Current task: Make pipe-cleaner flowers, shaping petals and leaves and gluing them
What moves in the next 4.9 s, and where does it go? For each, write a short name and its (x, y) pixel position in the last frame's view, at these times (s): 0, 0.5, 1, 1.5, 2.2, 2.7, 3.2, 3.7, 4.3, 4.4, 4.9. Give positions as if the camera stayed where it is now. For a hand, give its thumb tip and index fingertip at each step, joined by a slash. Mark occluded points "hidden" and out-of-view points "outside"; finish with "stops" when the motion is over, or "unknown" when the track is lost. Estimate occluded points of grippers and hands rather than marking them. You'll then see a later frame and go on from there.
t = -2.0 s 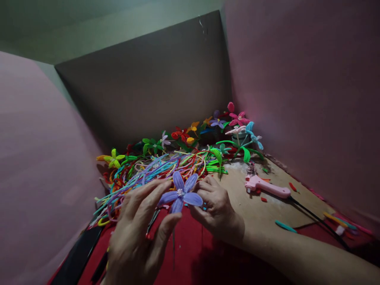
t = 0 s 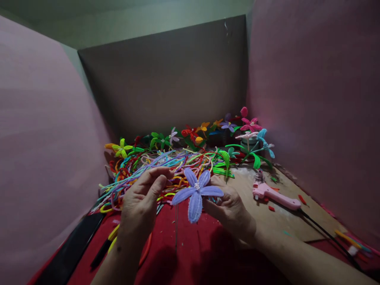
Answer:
lavender pipe-cleaner flower with wire stem: (197, 190) (199, 186) (199, 188) (201, 184) (207, 172) (210, 176) (208, 174) (207, 171) (208, 177) stops
left hand: (167, 176)/(169, 172) (171, 192)/(175, 183) (175, 192)/(176, 199) (187, 204)/(190, 207) (193, 191)/(192, 187) (205, 194)/(201, 193) (198, 191)/(203, 192) (204, 186)/(203, 196) (201, 190)/(205, 197) (201, 190)/(205, 198) (203, 189)/(208, 195)
right hand: (201, 199)/(200, 207) (201, 195)/(200, 202) (201, 198)/(200, 206) (206, 192)/(206, 203) (207, 184)/(204, 184) (206, 184)/(205, 184) (202, 187)/(200, 183) (204, 186)/(203, 182) (204, 192)/(202, 191) stops

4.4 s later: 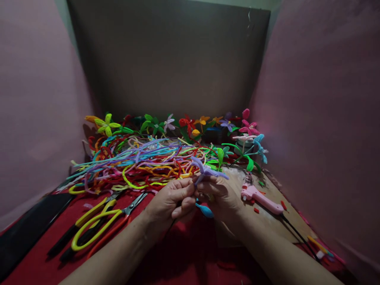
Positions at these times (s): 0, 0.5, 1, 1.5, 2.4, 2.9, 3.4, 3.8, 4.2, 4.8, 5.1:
left hand: (196, 184)/(198, 193) (198, 183)/(201, 191) (197, 183)/(201, 190) (192, 189)/(193, 195) (194, 181)/(194, 191) (195, 184)/(198, 196) (193, 189)/(193, 198) (196, 182)/(192, 195) (193, 185)/(194, 196) (192, 184)/(188, 197) (194, 181)/(192, 195)
right hand: (198, 187)/(197, 187) (197, 185)/(197, 185) (197, 185)/(196, 183) (196, 185)/(198, 183) (196, 182)/(194, 181) (196, 186)/(195, 181) (196, 185)/(197, 178) (196, 183)/(193, 183) stops

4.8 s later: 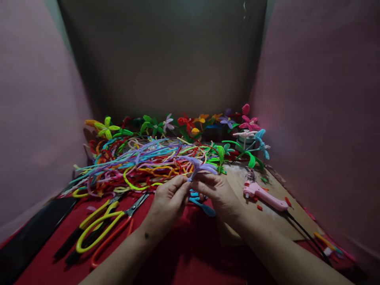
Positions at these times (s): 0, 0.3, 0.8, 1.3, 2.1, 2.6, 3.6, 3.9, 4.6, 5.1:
left hand: (192, 183)/(188, 197) (194, 181)/(192, 194) (194, 184)/(195, 197) (192, 190)/(195, 192) (194, 182)/(195, 190) (196, 185)/(197, 195) (194, 181)/(191, 195) (194, 181)/(193, 190) (194, 183)/(194, 195) (191, 184)/(187, 199)
right hand: (194, 183)/(189, 180) (195, 183)/(191, 180) (197, 186)/(197, 185) (196, 185)/(198, 182) (195, 184)/(193, 183) (197, 182)/(199, 180) (195, 183)/(192, 181) (195, 183)/(193, 178) (196, 184)/(195, 180) (194, 185)/(194, 182)

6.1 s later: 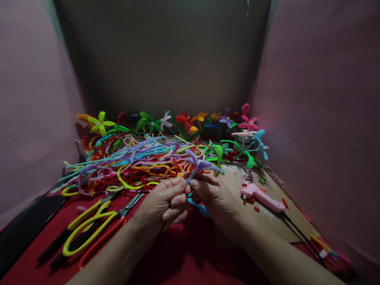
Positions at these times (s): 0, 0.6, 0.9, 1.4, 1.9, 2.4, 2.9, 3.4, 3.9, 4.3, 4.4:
left hand: (187, 182)/(188, 192) (192, 188)/(190, 202) (190, 186)/(189, 199) (188, 180)/(189, 192) (190, 184)/(192, 197) (189, 183)/(185, 200) (188, 186)/(190, 194) (187, 186)/(186, 197) (190, 186)/(190, 196) stops
right hand: (193, 184)/(188, 180) (194, 182)/(194, 187) (192, 182)/(189, 184) (192, 183)/(189, 180) (193, 185)/(190, 183) (191, 183)/(187, 182) (192, 185)/(188, 184) (191, 184)/(187, 183) (193, 185)/(189, 186) stops

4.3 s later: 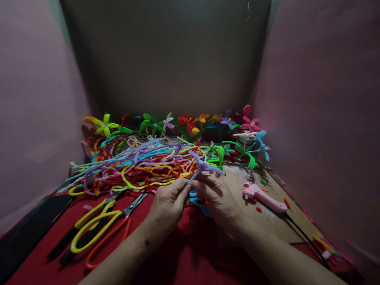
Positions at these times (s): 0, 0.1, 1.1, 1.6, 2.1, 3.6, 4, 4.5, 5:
left hand: (192, 188)/(191, 199) (193, 186)/(192, 198) (193, 183)/(192, 194) (195, 186)/(193, 199) (187, 190)/(193, 190) (190, 184)/(191, 194) (193, 189)/(194, 193) (192, 186)/(196, 195) (192, 185)/(193, 194)

